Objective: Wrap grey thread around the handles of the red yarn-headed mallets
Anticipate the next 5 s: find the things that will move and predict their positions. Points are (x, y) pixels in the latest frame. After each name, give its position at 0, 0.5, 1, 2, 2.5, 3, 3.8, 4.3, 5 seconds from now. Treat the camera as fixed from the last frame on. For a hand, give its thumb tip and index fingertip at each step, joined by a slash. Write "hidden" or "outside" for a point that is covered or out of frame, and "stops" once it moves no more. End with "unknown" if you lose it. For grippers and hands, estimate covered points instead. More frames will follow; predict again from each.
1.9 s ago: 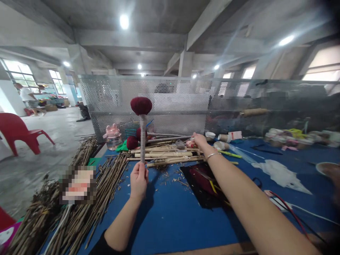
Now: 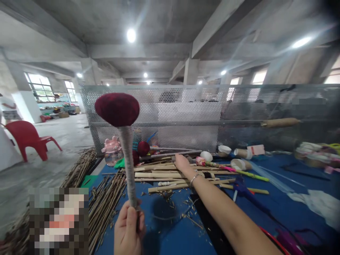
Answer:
red yarn-headed mallet: (130, 174) (135, 175) (136, 172) (138, 172) (134, 172) (139, 173) stops
small ball of grey thread: (175, 159) (173, 160) (173, 160) (159, 170) (147, 192) (154, 168) (179, 160) (179, 160) (170, 167)
left hand: (132, 205)/(139, 203) (135, 208)/(142, 205) (136, 206)/(143, 203) (136, 201)/(143, 200) (133, 202)/(140, 201) (137, 204)/(144, 202) stops
right hand: (177, 163)/(176, 159) (191, 153)/(189, 152) (184, 170)/(185, 173) (183, 94)/(182, 96) (169, 168)/(170, 164) (160, 166)/(160, 161) (179, 163)/(183, 167) (182, 149)/(180, 152) (185, 122)/(186, 124)

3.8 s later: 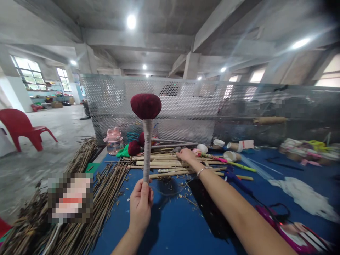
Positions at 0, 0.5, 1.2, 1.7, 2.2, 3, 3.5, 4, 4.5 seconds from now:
small ball of grey thread: (178, 150) (178, 150) (171, 154) (193, 172) (189, 163) (190, 153) (190, 153) (190, 153) (185, 147)
right hand: (177, 153)/(180, 157) (181, 141)/(179, 143) (186, 115)/(187, 116) (189, 164)/(194, 165) (192, 174)/(188, 166) (182, 157)/(185, 158) (196, 129)/(196, 136) (196, 153)/(198, 155) (187, 152)/(187, 150)

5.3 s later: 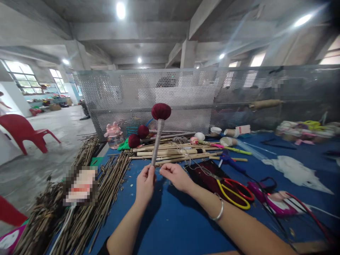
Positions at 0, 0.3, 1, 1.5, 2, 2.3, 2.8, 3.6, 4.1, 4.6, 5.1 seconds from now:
red yarn-headed mallet: (156, 152) (156, 156) (164, 160) (166, 162) (165, 163) (168, 169) (171, 168) (172, 170) (170, 172) (169, 173) (168, 175)
left hand: (154, 166)/(157, 169) (157, 170)/(156, 171) (166, 173)/(166, 175) (166, 174)/(167, 179) (176, 182)/(169, 183) (174, 191)/(173, 189) (177, 191)/(173, 188) (176, 190)/(170, 187) (176, 194)/(172, 191) (175, 194)/(169, 191) (176, 196)/(170, 193)
right hand: (159, 171)/(162, 176) (163, 173)/(164, 177) (167, 170)/(168, 174) (167, 174)/(165, 175) (165, 172)/(165, 172) (167, 179)/(165, 176) (168, 179)/(169, 178) (169, 179)/(169, 176) (167, 183)/(168, 178) stops

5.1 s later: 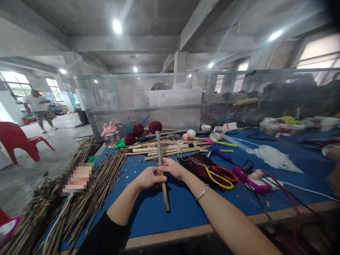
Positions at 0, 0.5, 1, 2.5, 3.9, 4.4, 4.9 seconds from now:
red yarn-headed mallet: (160, 161) (161, 162) (161, 161) (161, 161) (133, 142) (135, 145) (137, 144)
left hand: (167, 179)/(163, 179) (166, 176)/(161, 178) (166, 177)/(162, 178) (166, 174)/(162, 175) (137, 150)/(137, 159) (140, 152)/(140, 161) (141, 153)/(141, 161)
right hand: (158, 169)/(159, 166) (158, 169)/(159, 165) (159, 167)/(159, 164) (159, 167)/(160, 165) (207, 136)/(206, 137) unknown

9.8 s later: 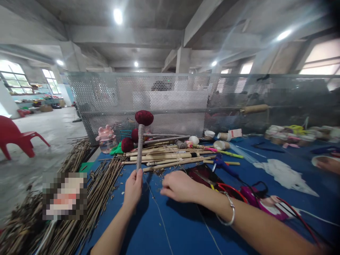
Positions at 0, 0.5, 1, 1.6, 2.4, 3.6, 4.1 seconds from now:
red yarn-headed mallet: (139, 157) (153, 163) (152, 162) (158, 161) (163, 165) (165, 165) (161, 167)
left hand: (143, 170)/(142, 178) (155, 174)/(156, 178) (153, 174)/(154, 176) (160, 178)/(161, 181) (163, 181)/(162, 186) (167, 186)/(166, 187) (168, 188)/(163, 193)
right hand: (160, 192)/(167, 191) (153, 176)/(156, 182) (159, 174)/(160, 180) (163, 175)/(163, 179) (162, 177)/(159, 178) (160, 181)/(161, 180) (159, 182)/(159, 181)

